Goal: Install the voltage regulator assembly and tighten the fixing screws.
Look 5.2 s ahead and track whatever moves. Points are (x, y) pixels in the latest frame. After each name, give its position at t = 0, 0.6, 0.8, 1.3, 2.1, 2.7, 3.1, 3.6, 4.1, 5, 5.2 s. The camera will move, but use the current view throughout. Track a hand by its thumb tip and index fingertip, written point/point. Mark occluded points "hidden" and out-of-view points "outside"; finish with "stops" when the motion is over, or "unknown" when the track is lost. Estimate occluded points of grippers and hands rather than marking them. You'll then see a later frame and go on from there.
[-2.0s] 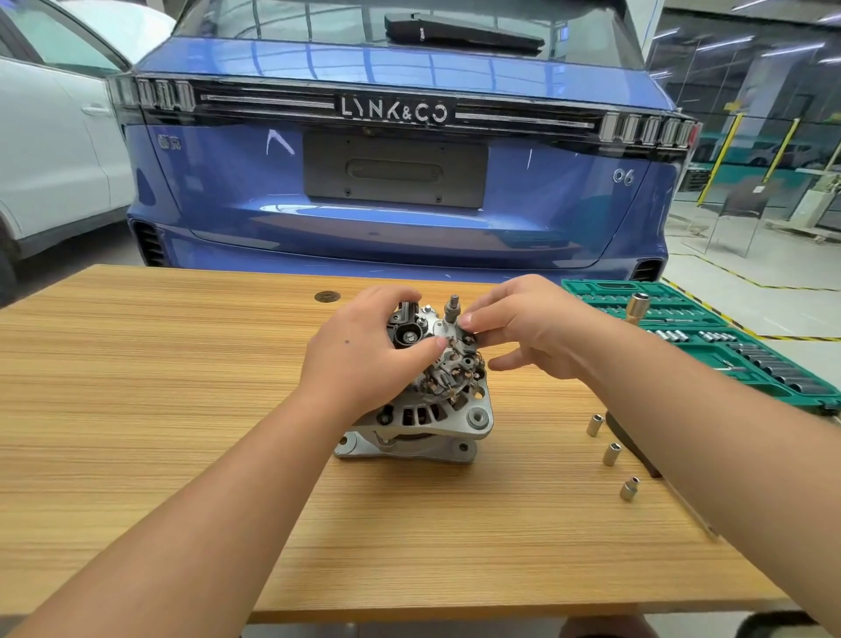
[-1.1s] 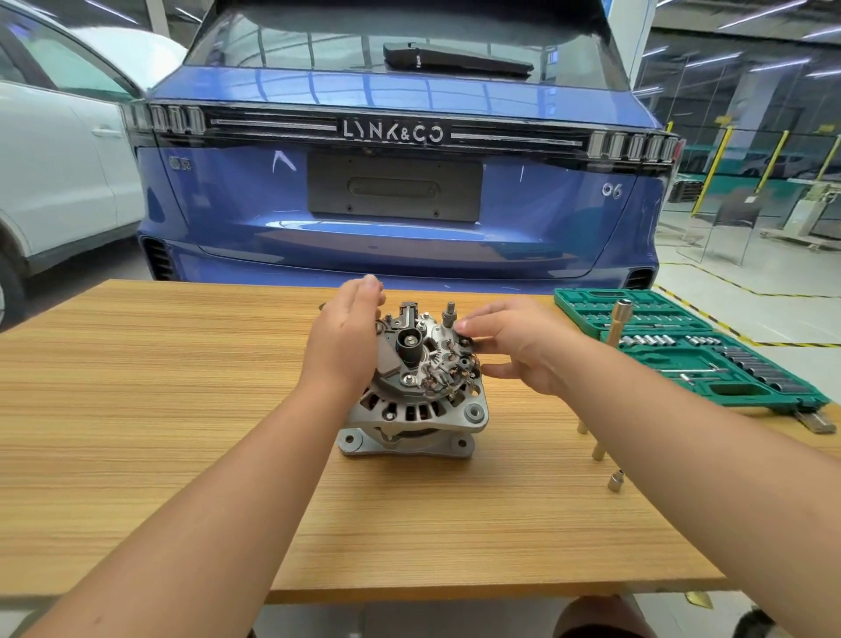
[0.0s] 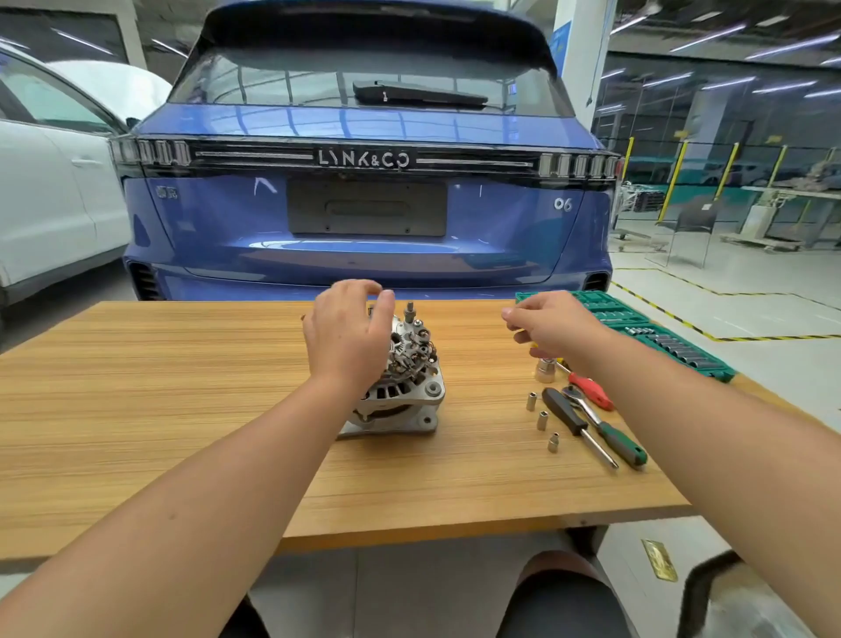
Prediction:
black-handled socket driver: (573, 421) (573, 421) (565, 412) (553, 344) (512, 342) (512, 343) (504, 338) (503, 344) (508, 349) (492, 392) (489, 388)
green-handled ratchet wrench: (608, 430) (608, 430) hidden hidden hidden hidden hidden hidden hidden (573, 397) (579, 382)
small steel socket: (553, 443) (553, 443) (553, 442) (492, 405) (472, 407) (474, 408) (476, 410) (474, 410) (488, 427) hidden hidden
left hand: (387, 291)/(390, 302) (561, 432)/(544, 418) (565, 441)/(548, 432) (494, 404)/(495, 406) (466, 397)/(479, 407) (468, 399)/(480, 409) (472, 400)/(483, 412) (470, 400)/(481, 411) (483, 399)/(502, 411) (515, 389)/(497, 422) (510, 394)/(498, 422)
right hand: (501, 307)/(503, 317) (570, 408)/(576, 406) (567, 413)/(570, 408) (548, 340)/(592, 301) (507, 337)/(537, 279) (504, 337)/(526, 286) (492, 337)/(511, 277) (492, 338)/(515, 281) (495, 349)/(511, 289) (594, 412)/(580, 393) (592, 400)/(584, 375)

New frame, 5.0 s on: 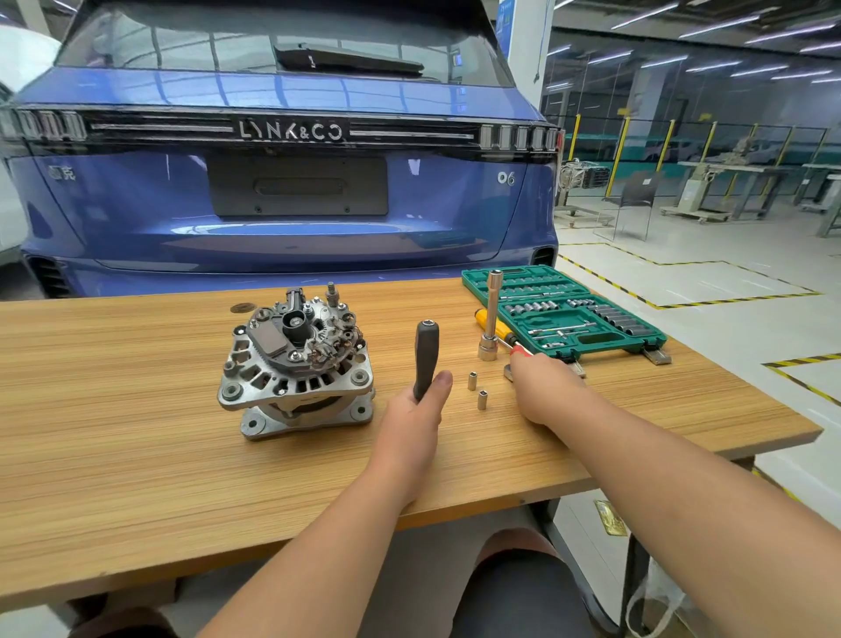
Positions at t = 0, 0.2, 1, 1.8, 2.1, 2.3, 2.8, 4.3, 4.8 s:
silver car alternator: (298, 363) (298, 363) (298, 363) (298, 363) (298, 363) (298, 363) (298, 363) (329, 340) (349, 352)
black-handled socket driver: (424, 375) (422, 371) (396, 379) (386, 380) (382, 380) (367, 374) (367, 383) (405, 280) (429, 237)
green-handled ratchet wrench: (513, 374) (516, 358) (430, 323) (411, 333) (404, 332) (376, 325) (445, 320) (494, 231) (513, 210)
small steel socket: hidden hidden hidden hidden hidden hidden hidden (373, 341) (383, 301)
left hand: (447, 370)/(432, 406) (444, 375)/(434, 406) (416, 390)/(402, 418) (410, 398)/(395, 426) (407, 393)/(394, 428) (399, 385)/(388, 424) (392, 400)/(386, 422) (344, 380)/(286, 331) (387, 370)/(342, 300)
right hand: (535, 386)/(522, 369) (532, 375)/(525, 350) (426, 331)/(409, 311) (412, 349)/(384, 324) (405, 343)/(371, 324) (377, 347)/(384, 354) (378, 314)/(345, 332) (436, 209)/(415, 226) (464, 182)/(447, 195)

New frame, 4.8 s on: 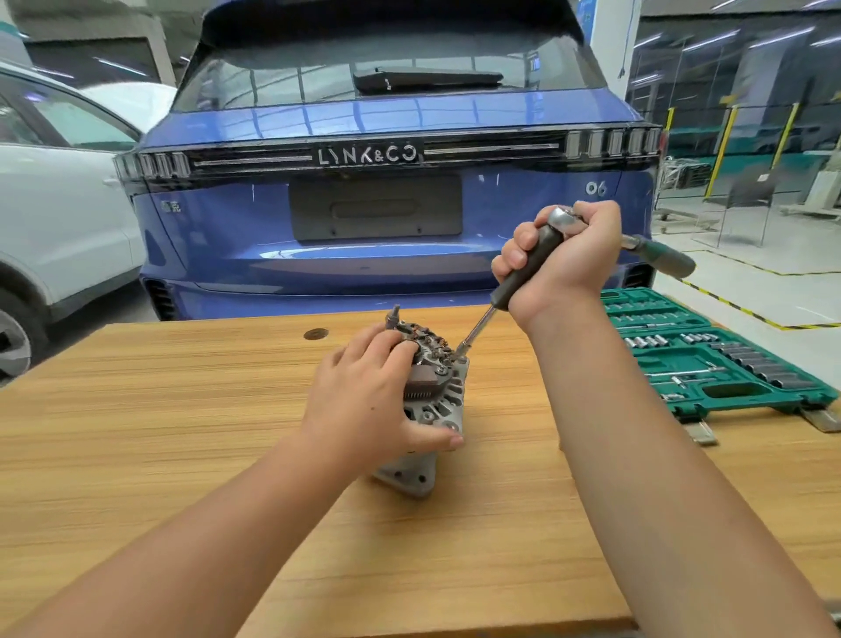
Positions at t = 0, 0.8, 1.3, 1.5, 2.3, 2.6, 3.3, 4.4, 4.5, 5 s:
silver car alternator: (420, 401) (412, 407) (413, 409) stops
black-handled socket driver: (518, 276) (502, 272) (498, 272) (494, 267) (477, 270) (492, 281) (480, 263) (475, 269) (473, 267) (457, 262)
green-handled ratchet wrench: (631, 243) (589, 243) (584, 248) (588, 241) (456, 183) (468, 180) (587, 222) (466, 186) (492, 204) (537, 214)
left hand: (465, 436)/(413, 342) (438, 304)/(437, 332) (438, 336)/(446, 348) (430, 331)/(447, 346) (473, 336)/(443, 351) (476, 345)/(466, 327) (465, 334)/(436, 353) (464, 338)/(427, 356) (465, 338)/(428, 356) (464, 331)/(442, 353)
right hand: (563, 210)/(543, 227) (535, 209)/(528, 229) (536, 208)/(515, 225) (533, 201)/(495, 210) (476, 185)/(441, 181) (490, 185)/(476, 215) (486, 206)/(515, 202) (492, 187)/(465, 193) (494, 183)/(490, 191) (489, 212)/(460, 185)

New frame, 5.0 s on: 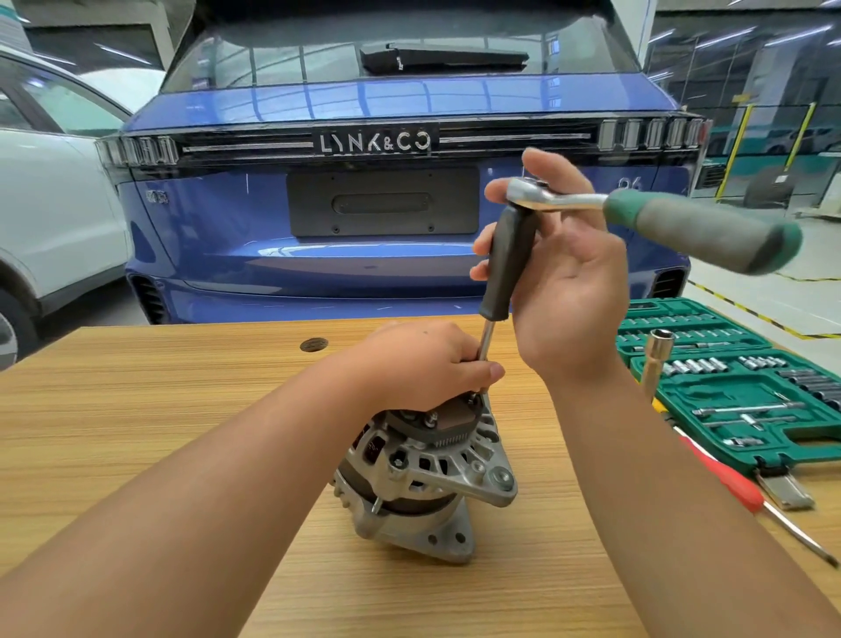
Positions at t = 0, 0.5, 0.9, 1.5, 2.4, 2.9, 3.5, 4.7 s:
black-handled socket driver: (505, 275) (515, 277) (536, 286) (542, 289) (534, 286) (534, 286) (530, 283) (527, 285)
green-handled ratchet wrench: (628, 210) (509, 185) (471, 158) (506, 153) (539, 178) (575, 198) (699, 229) (633, 221)
left hand: (500, 360)/(470, 384) (502, 365)/(464, 388) (503, 367)/(458, 396) (507, 368)/(478, 402) (507, 378)/(470, 402) (506, 378)/(473, 402) (507, 372)/(487, 403) (505, 372)/(468, 396)
right hand: (554, 207)/(514, 168) (548, 172)/(522, 180) (549, 170)/(531, 179) (558, 169)/(552, 192) (572, 175)/(519, 174) (583, 190)/(556, 188) (569, 188)/(576, 186) (575, 171)/(546, 175)

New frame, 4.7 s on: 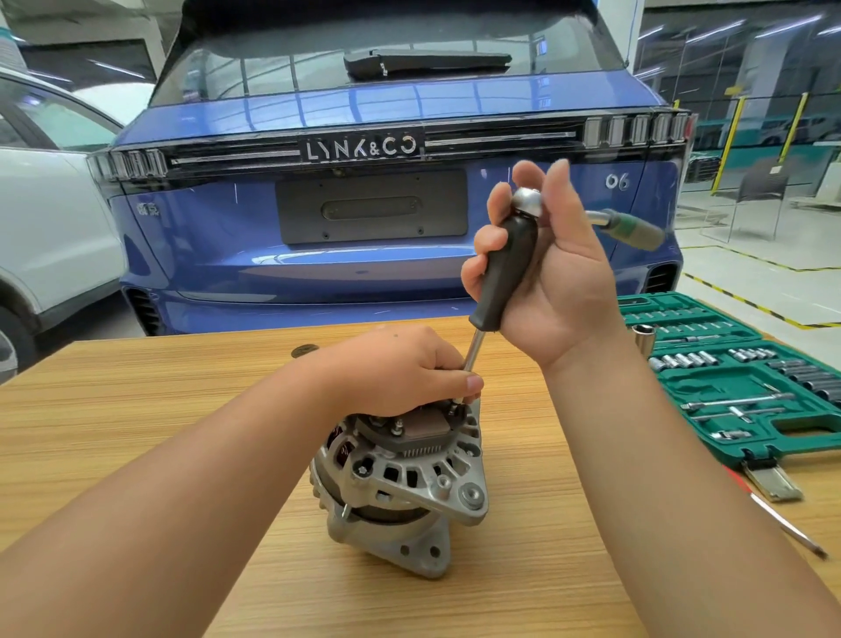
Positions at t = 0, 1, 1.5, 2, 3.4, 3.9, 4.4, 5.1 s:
black-handled socket driver: (499, 285) (498, 280) (500, 288) (494, 285) (486, 283) (478, 291) (496, 293) (483, 281)
green-handled ratchet wrench: (599, 218) (625, 217) (451, 168) (632, 220) (547, 224) (495, 207) (426, 162) (606, 225)
left hand: (484, 374)/(448, 399) (480, 373)/(442, 394) (482, 375)/(434, 397) (479, 372)/(430, 391) (477, 375)/(430, 387) (477, 375)/(430, 388) (481, 375)/(442, 395) (477, 375)/(428, 390)
right hand: (541, 170)/(512, 176) (546, 202)/(527, 201) (509, 179)/(509, 179) (496, 212)/(504, 156) (508, 175)/(476, 181) (470, 218)/(478, 151) (496, 180)/(489, 207) (536, 190)/(480, 156)

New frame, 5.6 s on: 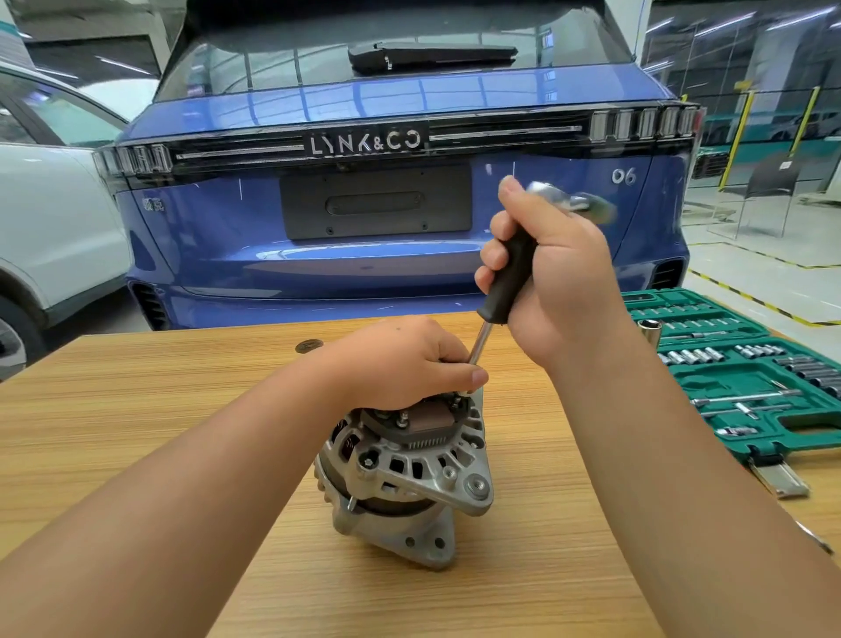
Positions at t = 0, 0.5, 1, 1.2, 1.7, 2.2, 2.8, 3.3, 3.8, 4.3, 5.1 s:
black-handled socket driver: (507, 281) (490, 275) (501, 282) (491, 277) (486, 274) (485, 277) (490, 274) (482, 283) (486, 275) (488, 281) (505, 281)
green-handled ratchet wrench: (573, 203) (629, 218) (511, 181) (626, 193) (639, 216) (648, 202) (564, 210) (607, 226) (587, 217) (618, 209) (541, 192)
right hand: (496, 191)/(496, 200) (508, 221)/(494, 142) (489, 191)/(493, 208) (487, 203)/(503, 157) (557, 174)/(486, 152) (477, 207)/(497, 147) (514, 170)/(485, 174) (469, 208)/(481, 148) (528, 171)/(487, 159) (479, 203)/(500, 140) (496, 185)/(499, 202)

